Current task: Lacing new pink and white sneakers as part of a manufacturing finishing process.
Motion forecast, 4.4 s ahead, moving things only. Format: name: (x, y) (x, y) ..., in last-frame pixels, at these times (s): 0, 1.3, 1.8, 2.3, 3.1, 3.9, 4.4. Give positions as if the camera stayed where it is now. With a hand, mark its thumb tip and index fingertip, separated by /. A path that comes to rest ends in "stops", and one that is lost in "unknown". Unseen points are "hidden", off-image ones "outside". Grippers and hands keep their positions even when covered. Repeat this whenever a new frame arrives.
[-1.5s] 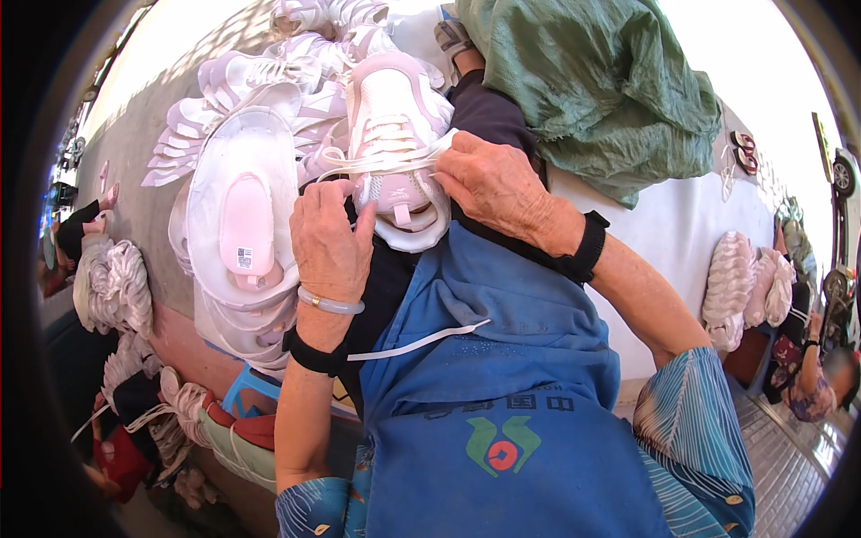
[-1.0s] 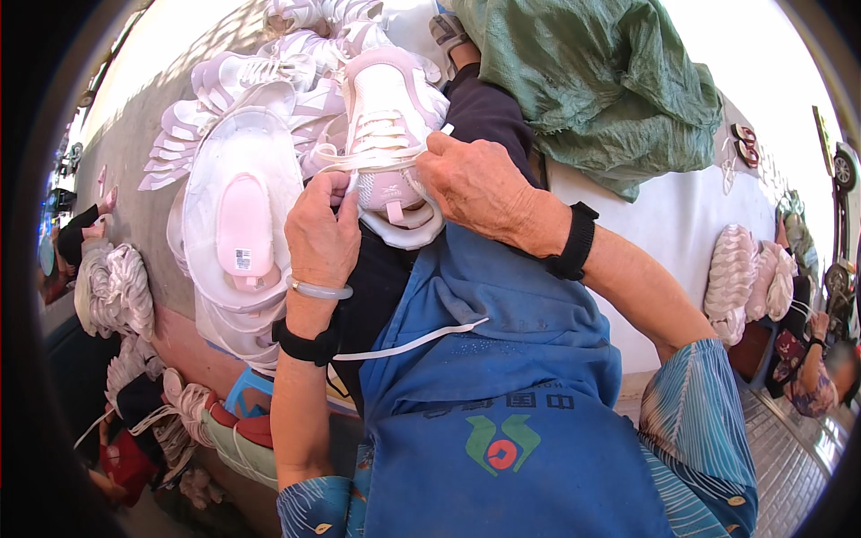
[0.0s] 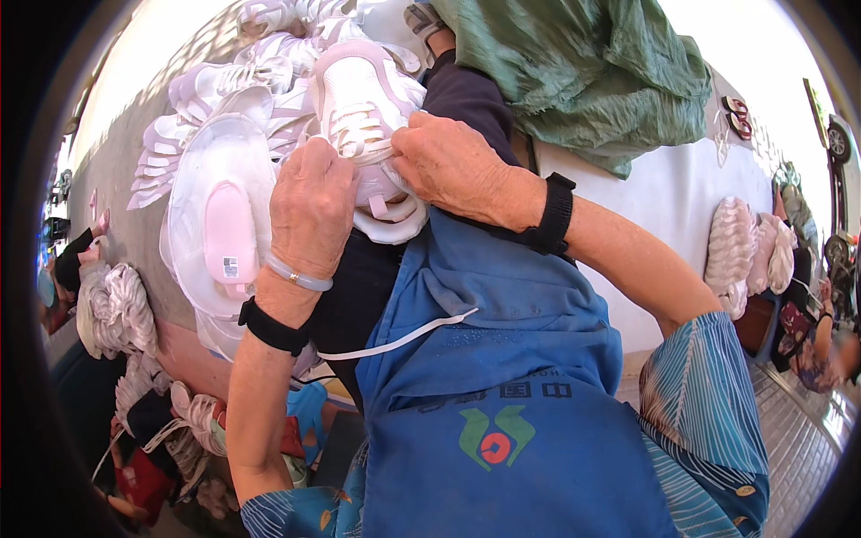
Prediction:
pink and white sneaker upper: (366, 137) (369, 127) (367, 122) (389, 123) (356, 110) (373, 135) (365, 128)
white shoelace: (361, 139) (358, 143) (353, 144) (376, 128) hidden (364, 143) (359, 121)
left hand: (348, 174)/(343, 174) (390, 176)/(384, 173) (306, 154)/(313, 158) (367, 108)/(366, 116) (355, 189)/(345, 184) (336, 172)/(340, 188) (323, 166)/(318, 171)
right hand: (397, 164)/(412, 162) (418, 173)/(417, 156) (426, 147)/(418, 129) (383, 154)/(396, 138) (371, 118)/(382, 112) (423, 174)/(451, 206) unknown

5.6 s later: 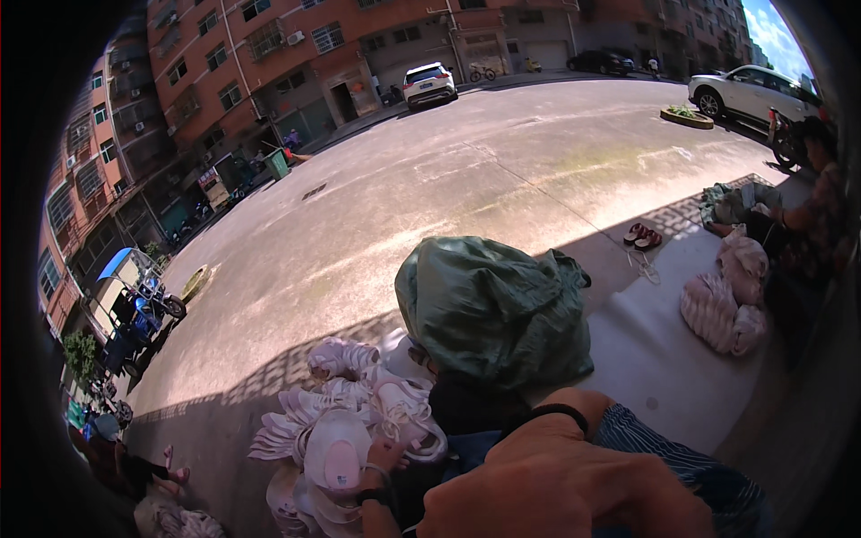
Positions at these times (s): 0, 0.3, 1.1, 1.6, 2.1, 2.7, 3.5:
right hand: (742, 532)/outside outside outside outside outside outside (515, 272)/(474, 364)

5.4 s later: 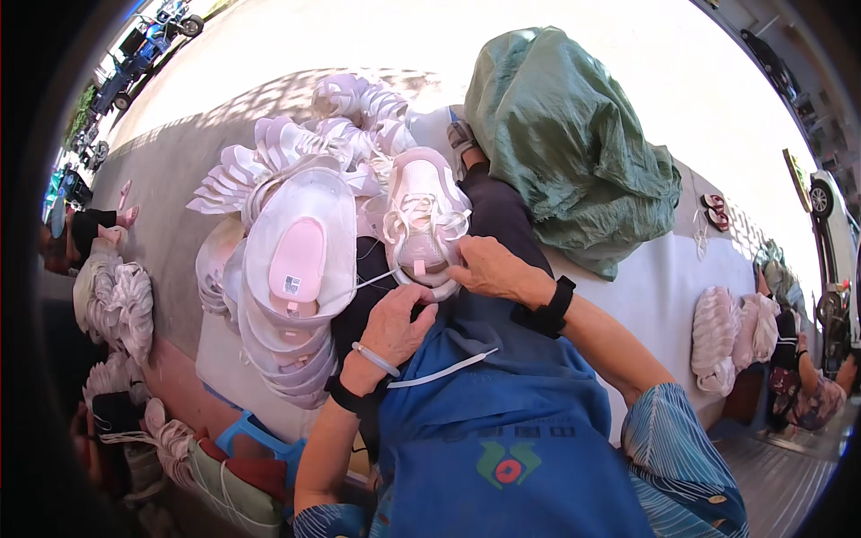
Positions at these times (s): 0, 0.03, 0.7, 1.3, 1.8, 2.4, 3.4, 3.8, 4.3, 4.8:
pink and white sneaker upper: (425, 223) (423, 224) (421, 218) (310, 249) (319, 245) (296, 260) (302, 238) (323, 229) stops
left hand: (433, 307)/(425, 300) (435, 308)/(428, 299) (459, 308)/(441, 280) (236, 287)/(253, 278) (235, 288)/(239, 293) (280, 362)/(265, 332) (324, 301)/(321, 279) (365, 236)/(366, 226) (378, 231)/(378, 239) (377, 241)/(372, 241)
right hand: (454, 272)/(463, 261) (454, 270)/(464, 260) (453, 247)/(465, 220) (423, 263)/(421, 252) (343, 330)/(326, 265) (305, 347)/(275, 302) (439, 254)/(436, 234) (425, 259)/(441, 219) (436, 263)/(445, 218) (449, 262)/(452, 220)

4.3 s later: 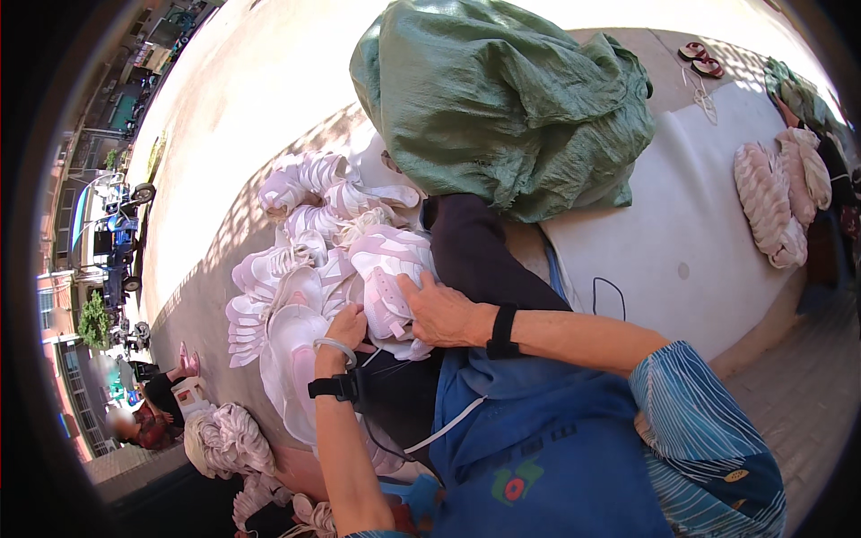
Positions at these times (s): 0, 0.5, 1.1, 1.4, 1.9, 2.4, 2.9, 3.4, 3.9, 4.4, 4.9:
pink and white sneaker upper: (299, 363) (299, 363) (299, 363) (299, 363) (297, 382) (316, 368) stops
left hand: (365, 313)/(373, 313) (371, 319)/(369, 318) (374, 326)/(367, 325) (388, 339)/(383, 339) (325, 348)/(313, 332) (420, 334)/(390, 303) (420, 331)/(396, 299) (423, 339)/(384, 303) (435, 337)/(401, 292) (426, 326)/(387, 286) (434, 343)/(397, 303)
right hand: (418, 323)/(404, 277) (429, 317)/(410, 277) (417, 315)/(379, 299) (437, 322)/(395, 316) (428, 318)/(392, 309) (435, 304)/(422, 299) (427, 305)/(419, 297) (436, 306)/(424, 298) (425, 291)/(417, 286) (434, 288)/(426, 283) (439, 315)/(430, 307)

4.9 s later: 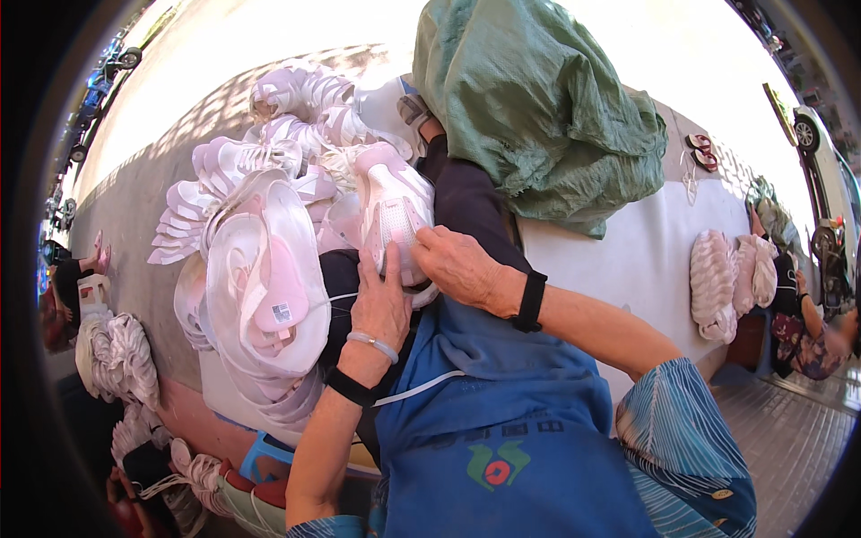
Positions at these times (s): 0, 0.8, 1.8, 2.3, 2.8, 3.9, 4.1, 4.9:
white shoelace: (420, 387) (420, 387) (374, 402) (270, 395) (277, 419) (376, 325) (376, 323) (404, 290)
left hand: (407, 298)/(390, 241) (404, 302)/(389, 249) (372, 406)/(360, 382) (202, 464)/(229, 476) (174, 523)/(170, 512) (385, 410)/(379, 402) (382, 401)/(376, 399) (359, 181)/(350, 171)
right hand: (430, 268)/(423, 257) (431, 255)/(417, 237) (407, 391)/(403, 384) (472, 173)/(468, 170) (619, 94)/(614, 95) (471, 321)/(469, 317) (463, 283)/(460, 280) (412, 196)/(417, 197)

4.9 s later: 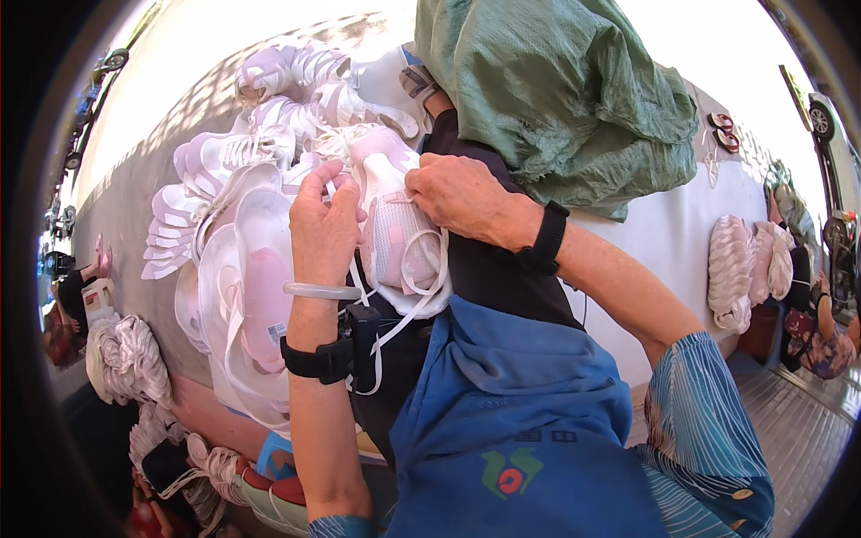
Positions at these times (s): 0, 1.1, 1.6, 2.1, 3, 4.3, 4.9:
left hand: (355, 181)/(344, 166) (370, 183)/(365, 175) (389, 177)/(383, 172) (385, 184)/(386, 184) (397, 173)/(393, 183) (390, 173)/(388, 177) (391, 170)/(384, 175)
right hand: (419, 192)/(425, 192) (426, 182)/(425, 181) (408, 194)/(415, 198) (411, 212)/(413, 206) (400, 221)/(405, 213) (399, 218)/(407, 215) (385, 226)/(391, 219)

